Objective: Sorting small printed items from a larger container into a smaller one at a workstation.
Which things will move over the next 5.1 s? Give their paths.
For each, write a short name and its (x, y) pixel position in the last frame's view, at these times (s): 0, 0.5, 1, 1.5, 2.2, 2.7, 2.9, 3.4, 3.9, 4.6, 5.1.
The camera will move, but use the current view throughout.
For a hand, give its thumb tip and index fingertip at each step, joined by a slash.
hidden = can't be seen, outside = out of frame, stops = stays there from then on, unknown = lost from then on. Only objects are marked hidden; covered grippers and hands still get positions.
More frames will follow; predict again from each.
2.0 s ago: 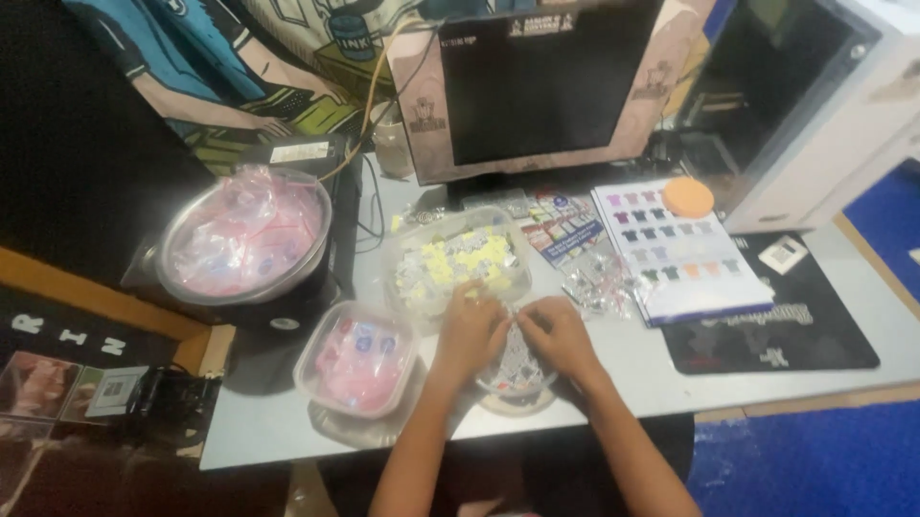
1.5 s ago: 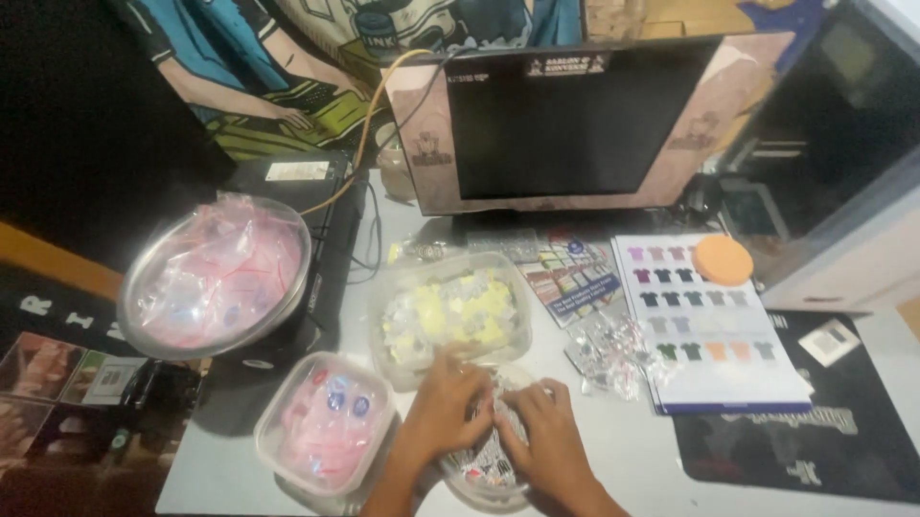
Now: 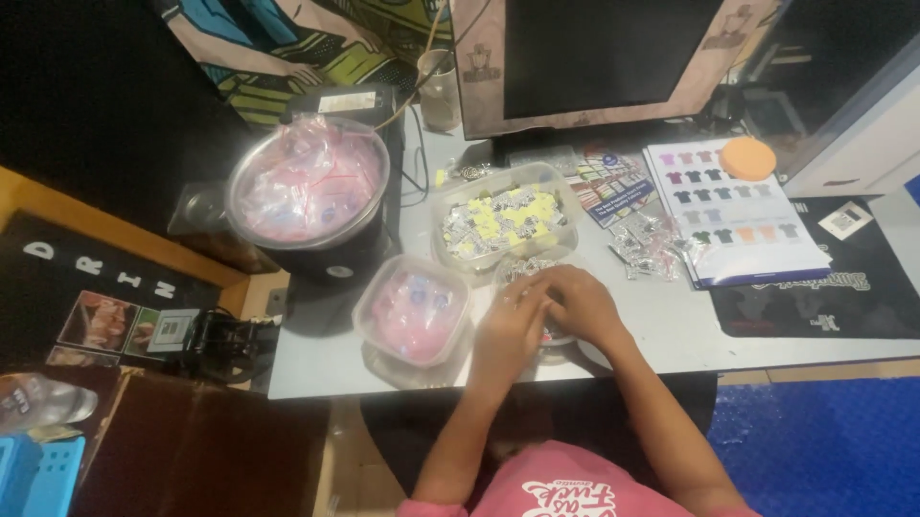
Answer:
small clear zip bag: (545, 297) (551, 290) (557, 283) (552, 282) (554, 288) (557, 288) (557, 286) (559, 289) (551, 286) stops
left hand: (544, 305)/(547, 285) (415, 296)/(403, 299) (553, 273)/(558, 270) (554, 279)/(549, 268) (554, 289)/(549, 279) (560, 295)/(570, 264) (561, 301)/(566, 270) (564, 306)/(572, 278) (564, 297)/(552, 269) (558, 288)/(541, 255) (559, 296)/(554, 263)
right hand: (538, 297)/(537, 285) (541, 290)/(540, 283) (558, 288)/(562, 274) (546, 291)/(556, 271) (554, 283)/(549, 279) (560, 284)/(556, 274) (563, 281)/(555, 276) (558, 296)/(555, 284) (564, 279)/(559, 275) (565, 268)/(565, 259) (560, 278)/(566, 271)

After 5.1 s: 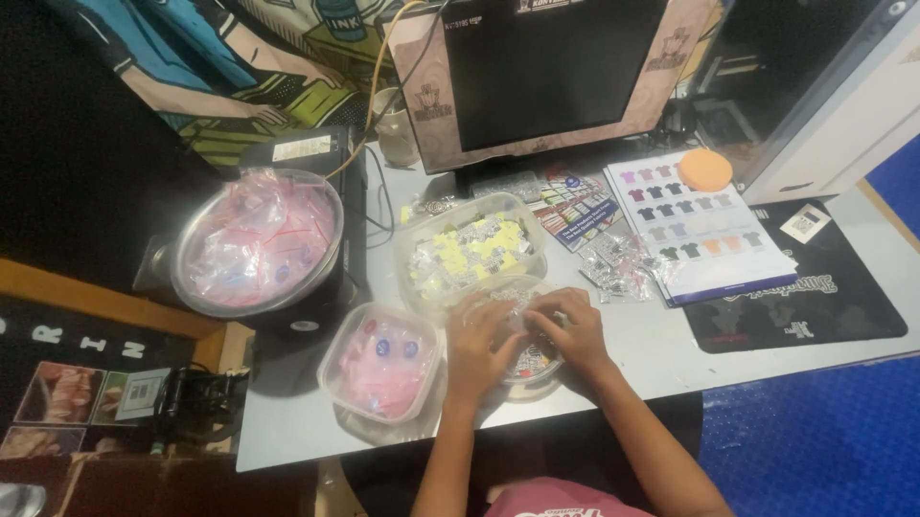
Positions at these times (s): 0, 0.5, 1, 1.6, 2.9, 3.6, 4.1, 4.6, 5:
left hand: (526, 336)/(516, 303) (526, 335)/(518, 303) (529, 334)/(525, 306) (530, 338)/(534, 314) (525, 326)/(502, 296) (524, 325)/(501, 295) (531, 333)/(512, 300) (533, 335)/(514, 301) (533, 337)/(522, 305)
right hand: (526, 314)/(532, 307) (523, 323)/(526, 315) (522, 324)/(525, 300) (526, 327)/(522, 324) (525, 322)/(531, 306) (539, 307)/(541, 303) (538, 307)/(535, 299) (530, 316)/(530, 306) (528, 318)/(527, 311)

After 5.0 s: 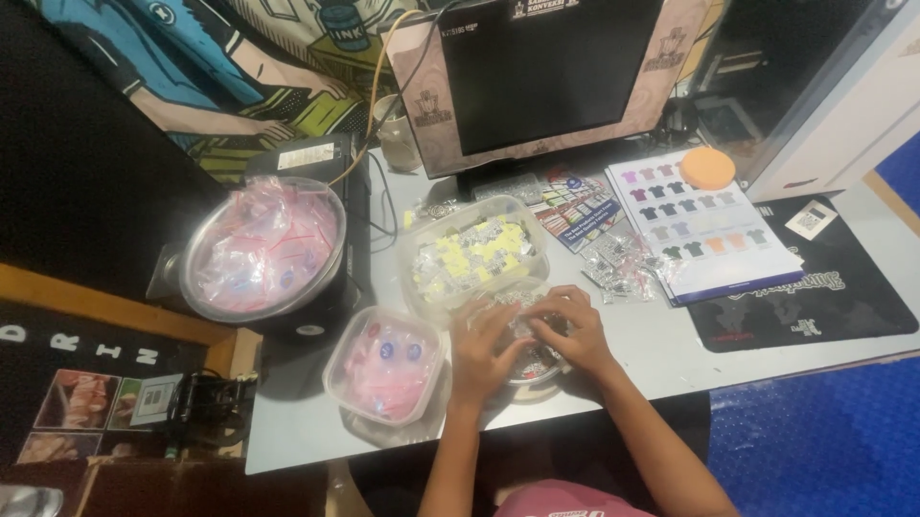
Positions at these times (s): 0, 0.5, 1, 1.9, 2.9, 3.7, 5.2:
left hand: (533, 339)/(521, 307) (537, 341)/(529, 308) (539, 341)/(533, 309) (502, 319)/(485, 296) (508, 324)/(488, 297) (501, 318)/(499, 305) (504, 322)/(495, 300)
right hand: (527, 320)/(527, 313) (531, 327)/(542, 306) (531, 324)/(538, 297) (537, 318)/(539, 316) (526, 325)/(526, 322) stops

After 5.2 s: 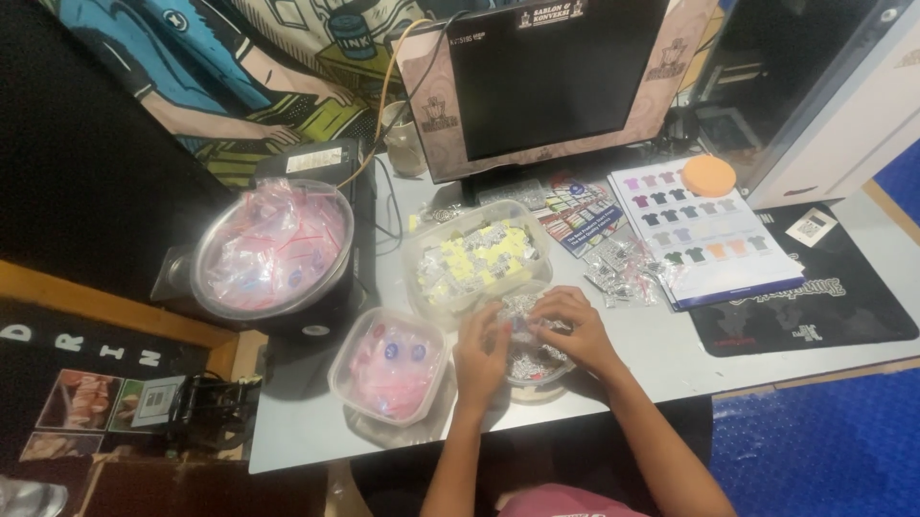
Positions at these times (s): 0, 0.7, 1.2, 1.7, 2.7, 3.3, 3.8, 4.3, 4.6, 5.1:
left hand: (509, 323)/(500, 302) (506, 321)/(499, 301) (545, 341)/(516, 295) (546, 350)/(537, 313) (540, 343)/(520, 308) (534, 338)/(501, 307) (543, 340)/(511, 310) stops
right hand: (527, 332)/(529, 322) (536, 323)/(535, 315) (533, 321)/(542, 320) (532, 328)/(538, 325) (530, 336)/(532, 330) (531, 334)/(535, 311) (536, 314)/(542, 312) (557, 298)/(561, 291) (545, 312)/(551, 306) (538, 327)/(531, 321)

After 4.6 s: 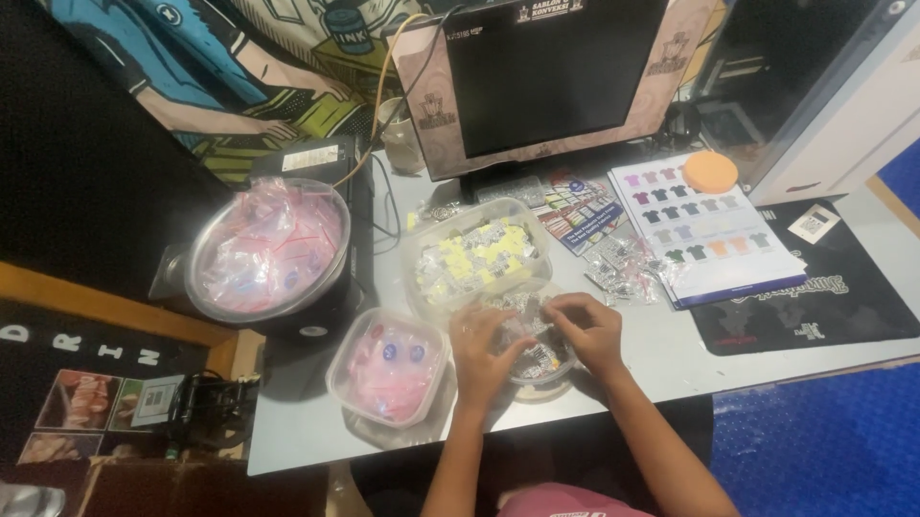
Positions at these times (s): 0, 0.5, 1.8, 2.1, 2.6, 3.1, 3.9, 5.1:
left hand: (538, 342)/(516, 314) (534, 341)/(514, 314) (543, 346)/(513, 300) (501, 325)/(490, 299) (505, 322)/(494, 297) (513, 328)/(494, 296) (513, 328)/(492, 299) (515, 331)/(502, 309)
right hand: (544, 313)/(550, 306) (536, 328)/(529, 322) (533, 325)/(531, 316) (533, 321)/(533, 314) (535, 323)/(538, 319) (531, 322)/(537, 319) (532, 324)/(534, 317) (533, 320)/(529, 319)

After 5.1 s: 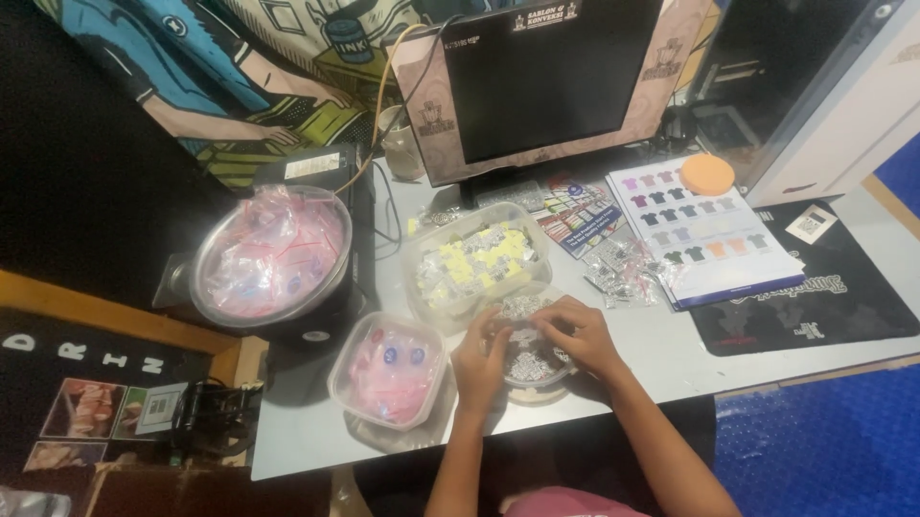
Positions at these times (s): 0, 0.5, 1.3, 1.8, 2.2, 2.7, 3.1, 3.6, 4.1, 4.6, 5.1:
left hand: (515, 333)/(502, 312) (520, 332)/(513, 319) (515, 329)/(510, 324) (501, 324)/(488, 303) (541, 348)/(536, 312) (534, 343)/(521, 310) (531, 337)/(512, 306) (519, 329)/(500, 300) (525, 332)/(506, 303) (530, 336)/(511, 304) (535, 341)/(526, 310)
right hand: (533, 322)/(528, 321) (529, 329)/(529, 324) (527, 330)/(526, 323) (533, 323)/(531, 320) (529, 328)/(528, 323) (523, 345)/(526, 330) (533, 328)/(532, 324) (528, 331)/(538, 325) (543, 312)/(547, 310) (547, 313)/(549, 303) (539, 319)/(548, 316)

